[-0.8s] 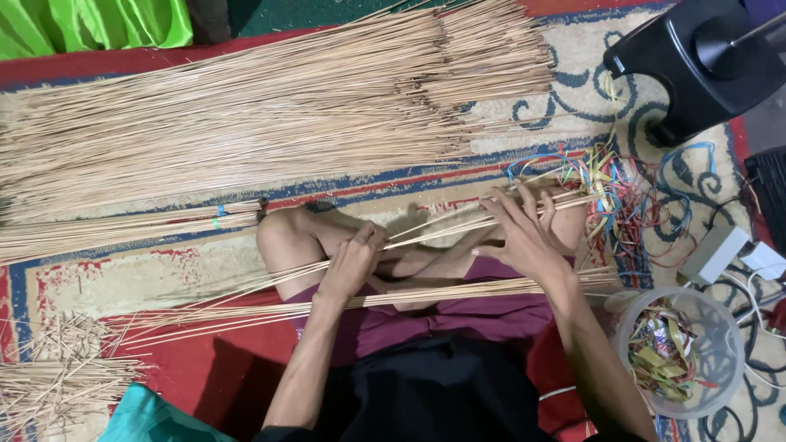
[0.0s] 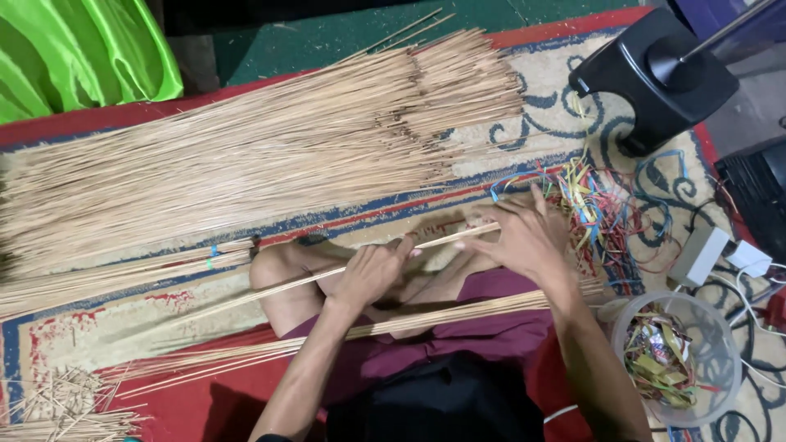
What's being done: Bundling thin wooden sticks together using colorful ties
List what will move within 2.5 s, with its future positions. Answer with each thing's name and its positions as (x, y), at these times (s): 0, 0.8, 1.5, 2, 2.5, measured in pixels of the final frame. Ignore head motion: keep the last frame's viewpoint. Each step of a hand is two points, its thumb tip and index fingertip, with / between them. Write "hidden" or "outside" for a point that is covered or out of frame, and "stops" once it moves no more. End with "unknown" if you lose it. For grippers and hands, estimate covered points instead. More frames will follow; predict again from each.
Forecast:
left hand: (412, 255)/(400, 258) (440, 255)/(430, 259) (415, 252)/(414, 262) (448, 250)/(444, 255) (452, 250)/(445, 246)
right hand: (466, 238)/(474, 222) (465, 225)/(475, 232) (524, 189)/(511, 207) (531, 181)/(475, 197) (474, 220)/(484, 218)

